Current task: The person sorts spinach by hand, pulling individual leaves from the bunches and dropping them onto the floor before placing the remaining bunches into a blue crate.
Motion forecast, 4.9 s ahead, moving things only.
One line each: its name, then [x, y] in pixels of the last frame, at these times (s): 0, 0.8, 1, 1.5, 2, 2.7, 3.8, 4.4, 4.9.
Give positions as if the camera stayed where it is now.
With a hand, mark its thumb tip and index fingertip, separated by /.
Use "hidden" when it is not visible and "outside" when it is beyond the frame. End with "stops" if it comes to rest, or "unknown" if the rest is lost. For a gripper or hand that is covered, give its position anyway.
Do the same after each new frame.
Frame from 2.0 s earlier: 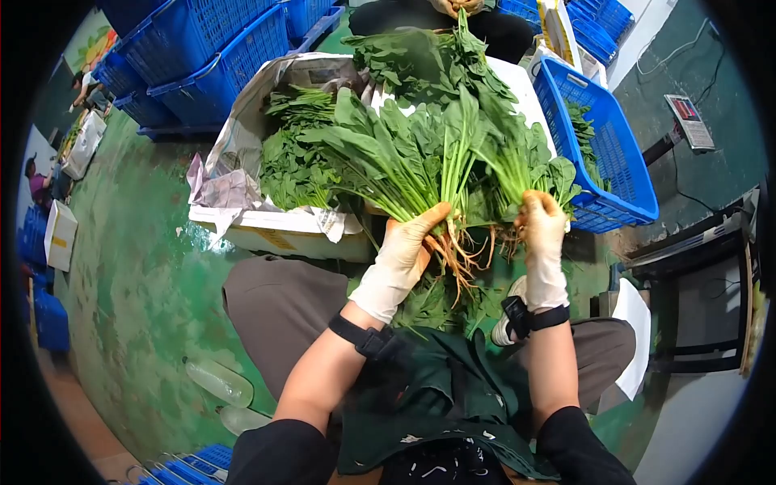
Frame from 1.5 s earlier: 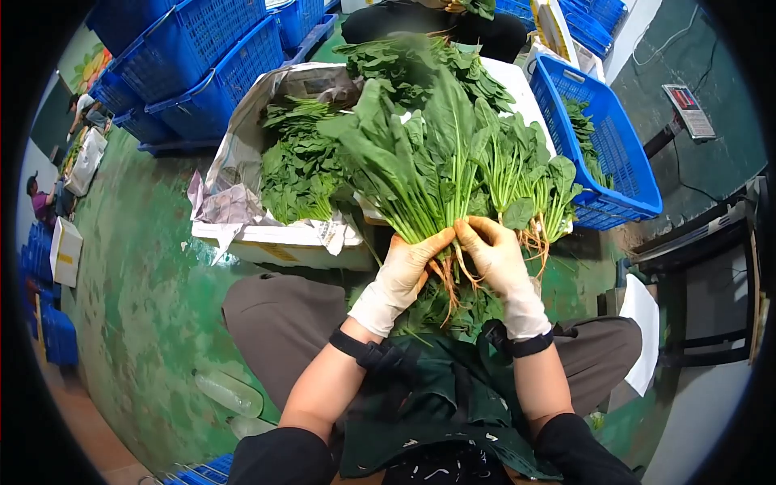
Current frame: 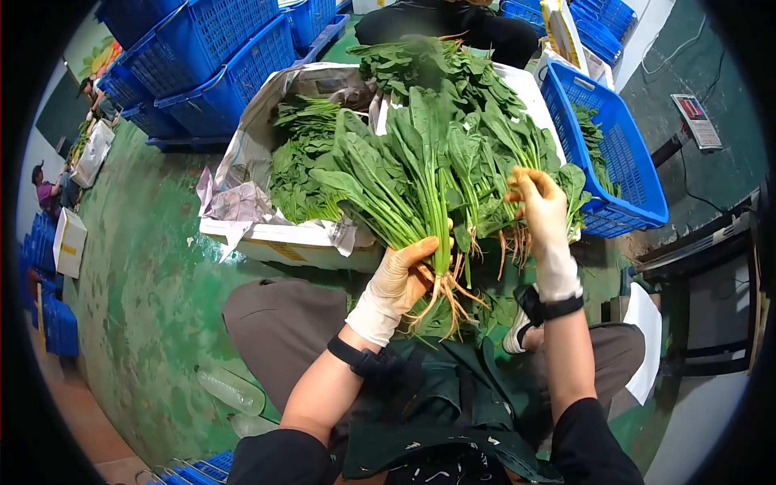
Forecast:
spinach bunch with roots: [406, 194] [375, 197] [382, 197] [406, 196] [423, 190] [424, 194] [427, 194] [424, 186] [535, 197]
left hand: [429, 240]/[440, 221] [407, 219]/[418, 211] [403, 223]/[421, 209] [445, 231]/[448, 224] [464, 242]/[459, 227] [453, 245]/[466, 234] [449, 245]/[454, 227] [446, 246]/[455, 229] [479, 291]/[476, 254]
right hand: [516, 180]/[512, 177] [489, 239]/[485, 248] [524, 182]/[544, 181] [555, 180]/[548, 179] [477, 255]/[484, 245] [504, 265]/[495, 264] [505, 268]/[511, 258] [473, 302]/[476, 319] [479, 261]/[482, 247]

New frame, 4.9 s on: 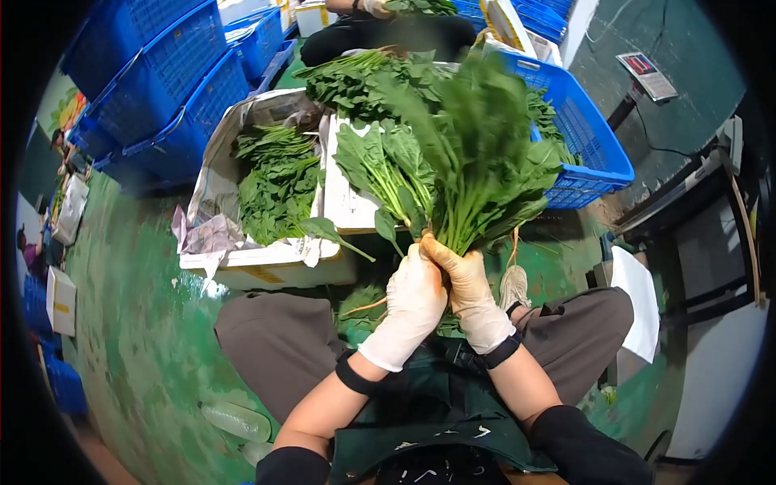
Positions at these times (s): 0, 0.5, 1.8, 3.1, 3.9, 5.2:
spinach bunch with roots: [473, 176] [524, 175] [579, 122] [496, 124] [582, 98] [552, 119]
left hand: [439, 276]/[428, 240] [459, 270]/[442, 247] [490, 167]/[481, 151] [456, 159]/[451, 140] [469, 272]/[474, 253] [458, 257]/[446, 248]
right hand: [427, 245]/[430, 232] [516, 220]/[498, 213] [591, 181]/[561, 168] [540, 205]/[515, 186] [602, 168]/[575, 157] [581, 96]/[579, 88]

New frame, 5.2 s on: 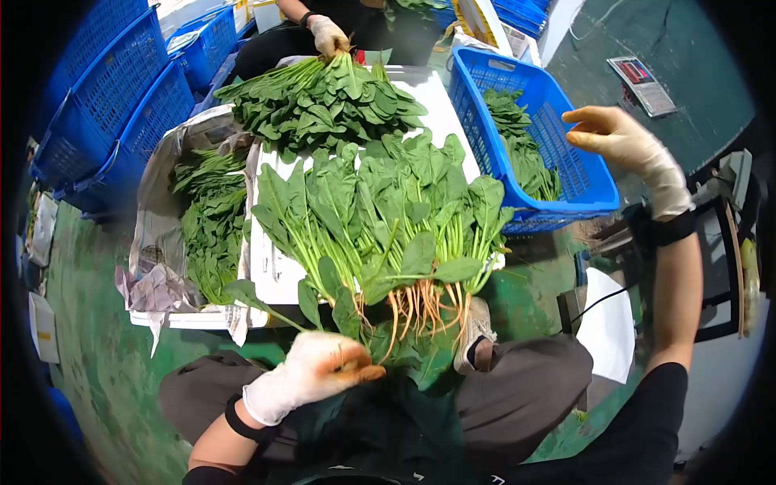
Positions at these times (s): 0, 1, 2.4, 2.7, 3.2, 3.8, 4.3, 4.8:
spinach bunch with long roots: hidden hidden [299, 251] [299, 251] [293, 253] [282, 238] [280, 242] [251, 237]
left hand: [377, 375]/[364, 363] [320, 291]/[288, 240] [372, 416]/[372, 396] [276, 289]/[286, 288] [254, 278]/[260, 266] [303, 302]/[316, 287] [306, 300]/[312, 278] [248, 284]/[276, 254]
right hand: [573, 136]/[569, 120] [407, 220]/[415, 191] [342, 302]/[345, 279] [331, 305]/[343, 291] [315, 298]/[338, 289] [320, 321]/[332, 315] [321, 308]/[326, 305] [323, 326]/[332, 331]

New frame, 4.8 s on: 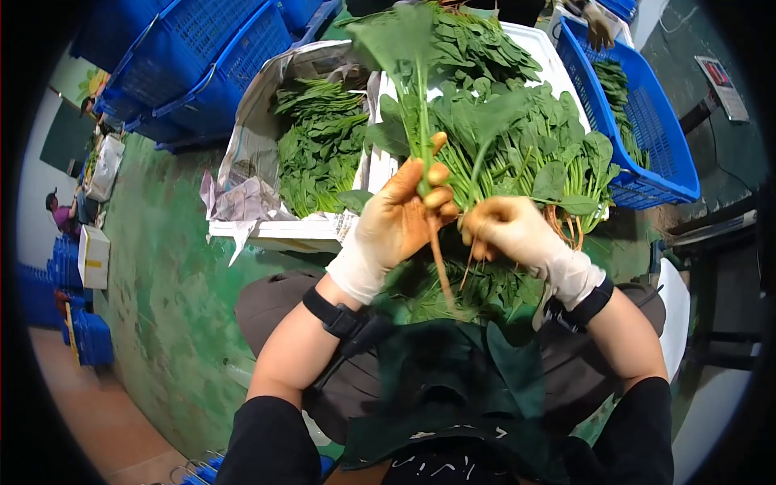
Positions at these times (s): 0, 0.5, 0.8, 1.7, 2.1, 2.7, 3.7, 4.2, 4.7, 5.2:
spinach bunch with long roots: [416, 121] [477, 152] [327, 121] [423, 152] [292, 165] [335, 147] [380, 140] [388, 155] [331, 161] [314, 149]
left hand: [414, 160]/[445, 139] [444, 204]/[493, 220] [378, 147]/[408, 143] [436, 188]/[473, 207] [325, 145]/[348, 147] [390, 168]/[402, 166] [431, 168]/[467, 161] [443, 187]/[456, 174] [365, 150]/[392, 151] [371, 145]/[376, 158]
right hand: [472, 223]/[473, 234] [476, 189]/[468, 187] [480, 298]/[467, 270] [463, 161]/[458, 170] [490, 152]/[478, 166] [468, 201]/[486, 197] [495, 181]/[464, 204] [457, 208]/[459, 203] [470, 179]/[474, 181] [464, 211]/[483, 207]

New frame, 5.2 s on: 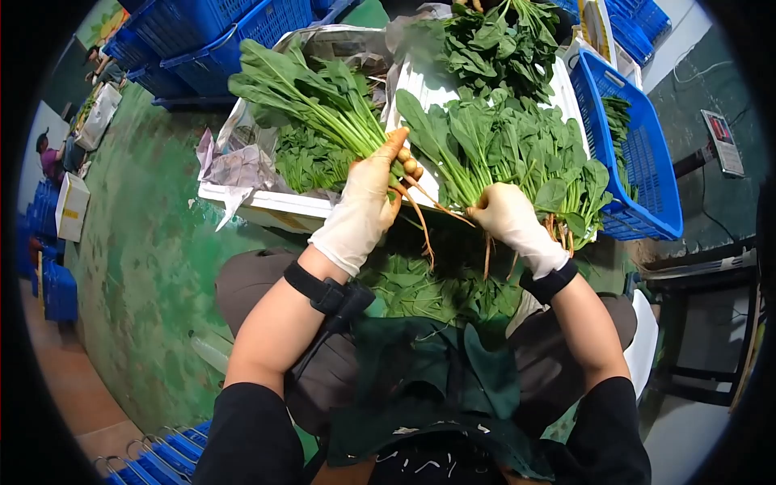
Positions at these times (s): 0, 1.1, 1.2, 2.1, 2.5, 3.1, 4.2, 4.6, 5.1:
spinach bunch with long roots: [339, 121] [422, 131] [414, 124] [414, 131] [421, 129] [390, 140] [405, 133] [431, 130] [432, 132]
left hand: [401, 129]/[402, 142] [459, 175]/[467, 179] [452, 169]/[462, 173] [460, 174]/[472, 178] [473, 193]/[470, 186] [434, 161]/[437, 169] [457, 172]/[456, 168] [475, 191]/[475, 181] [473, 190]/[473, 181]
right hand: [469, 210]/[487, 209] [498, 198]/[487, 208] [492, 215]/[487, 231] [500, 202]/[472, 210] [474, 216]/[476, 210] [488, 200]/[502, 200] [493, 193]/[485, 195] [500, 179]/[497, 186] [479, 212]/[489, 210]

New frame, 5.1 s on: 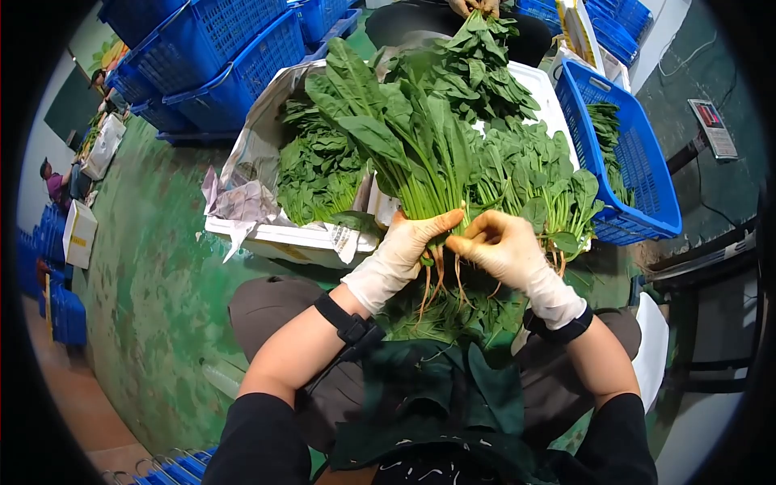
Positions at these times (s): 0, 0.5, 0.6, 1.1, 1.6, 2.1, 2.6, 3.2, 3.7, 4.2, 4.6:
spinach bunch with long roots: [412, 164] [395, 169] [386, 167] [346, 149] [387, 146] [409, 154] [350, 137] [369, 134] [376, 140] [400, 143] [381, 155]
left hand: [453, 214]/[455, 206] [448, 207]/[453, 202] [439, 196]/[448, 195] [385, 155]/[393, 159] [444, 191]/[441, 183] [463, 211]/[455, 197] [424, 175]/[409, 175] [445, 183]/[431, 179] [422, 184]/[407, 183] [453, 196]/[443, 184] [403, 180]/[423, 182]
right hand: [460, 234]/[472, 232] [467, 219]/[463, 223] [476, 210]/[470, 214] [460, 230]/[480, 228] [479, 197]/[473, 208] [473, 220]/[474, 215] [483, 210]/[487, 205] [479, 206]/[481, 204] [533, 165]/[525, 167] [454, 238]/[462, 213] [455, 284]/[461, 290]

